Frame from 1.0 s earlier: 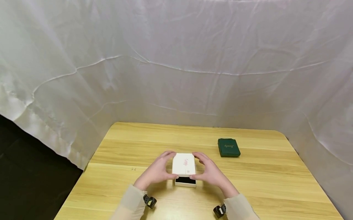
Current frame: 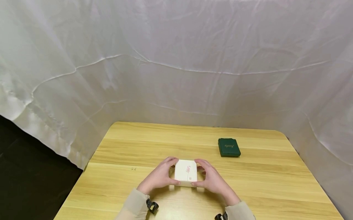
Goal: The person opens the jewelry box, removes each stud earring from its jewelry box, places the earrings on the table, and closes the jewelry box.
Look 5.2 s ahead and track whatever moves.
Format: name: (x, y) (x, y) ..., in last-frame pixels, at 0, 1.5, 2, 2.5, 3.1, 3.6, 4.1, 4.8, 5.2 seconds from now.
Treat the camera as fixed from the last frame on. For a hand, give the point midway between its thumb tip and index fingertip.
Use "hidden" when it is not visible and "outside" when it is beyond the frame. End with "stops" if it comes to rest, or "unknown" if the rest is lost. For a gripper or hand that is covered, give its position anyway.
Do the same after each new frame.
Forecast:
white jewelry box lid with pink print: (186, 170) (186, 174) (186, 174) (186, 174) (184, 173) (171, 169) (157, 166) (150, 165) (150, 166)
white jewelry box base with black lining: (186, 185) (186, 185) (186, 185) (186, 186) (184, 185) (170, 181) (156, 178) (149, 177) (149, 178)
left hand: (181, 171) (181, 174) (181, 171) (180, 170) (179, 170) (165, 165) (152, 162) (145, 162) (145, 163)
right hand: (194, 171) (194, 174) (194, 170) (195, 170) (192, 170) (180, 167) (167, 164) (160, 163) (159, 164)

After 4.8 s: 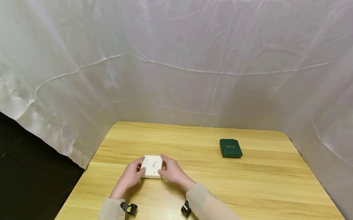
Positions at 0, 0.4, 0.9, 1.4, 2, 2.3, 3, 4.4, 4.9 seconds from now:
green jewelry box lid with gold lettering: (231, 147) (231, 147) (231, 147) (231, 147) (231, 147) (231, 147) (231, 147) (224, 148) (215, 154)
green jewelry box base with black lining: (232, 156) (232, 156) (232, 156) (232, 156) (232, 156) (232, 156) (232, 156) (223, 158) (212, 164)
left hand: (146, 162) (146, 163) (146, 163) (144, 163) (152, 160) (161, 160) (182, 164) (202, 163) (203, 161)
right hand: (161, 163) (160, 164) (161, 164) (161, 163) (183, 156) (199, 154) (238, 148) (229, 150) (220, 156)

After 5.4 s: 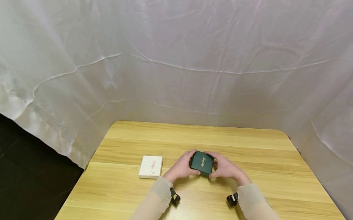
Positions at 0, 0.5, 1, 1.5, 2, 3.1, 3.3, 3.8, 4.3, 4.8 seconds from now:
green jewelry box lid with gold lettering: (202, 162) (195, 167) (194, 166) (195, 166) (194, 170) stops
green jewelry box base with black lining: (201, 173) (196, 178) (197, 177) (192, 177) (194, 182) (193, 185) stops
left hand: (199, 161) (193, 166) (193, 167) (191, 169) (189, 171) stops
right hand: (208, 164) (203, 167) (202, 166) (202, 167) (200, 171) (198, 172) stops

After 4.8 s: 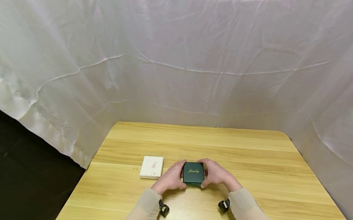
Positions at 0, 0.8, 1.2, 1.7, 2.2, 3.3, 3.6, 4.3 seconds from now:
green jewelry box lid with gold lettering: (194, 172) (194, 172) (193, 172) (194, 171) (194, 171) (194, 170) (196, 167) (200, 154)
green jewelry box base with black lining: (194, 185) (194, 185) (193, 184) (194, 184) (194, 185) (194, 184) (194, 183) (194, 174)
right hand: (199, 174) (200, 174) (200, 174) (200, 173) (200, 172) (201, 171) (203, 168) (206, 156)

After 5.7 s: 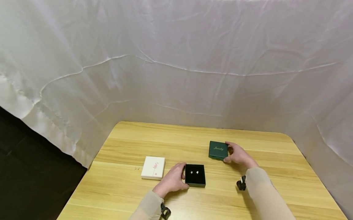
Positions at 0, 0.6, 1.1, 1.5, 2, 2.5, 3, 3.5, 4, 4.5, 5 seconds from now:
right hand: (225, 151) (227, 151) (222, 147) (210, 154) (201, 169) (199, 172) (198, 173) (199, 173) (200, 174) stops

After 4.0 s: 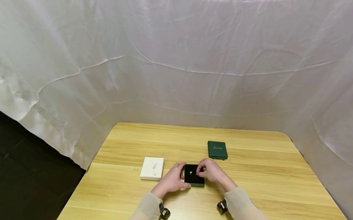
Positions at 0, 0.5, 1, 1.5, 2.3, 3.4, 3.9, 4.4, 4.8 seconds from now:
silver star stud earring: (197, 174) (197, 175) (197, 176) (209, 175) (234, 177) hidden hidden hidden hidden
right hand: (199, 174) (200, 175) (200, 176) (211, 173) (235, 176) (227, 169) (204, 171) (194, 172) (192, 172)

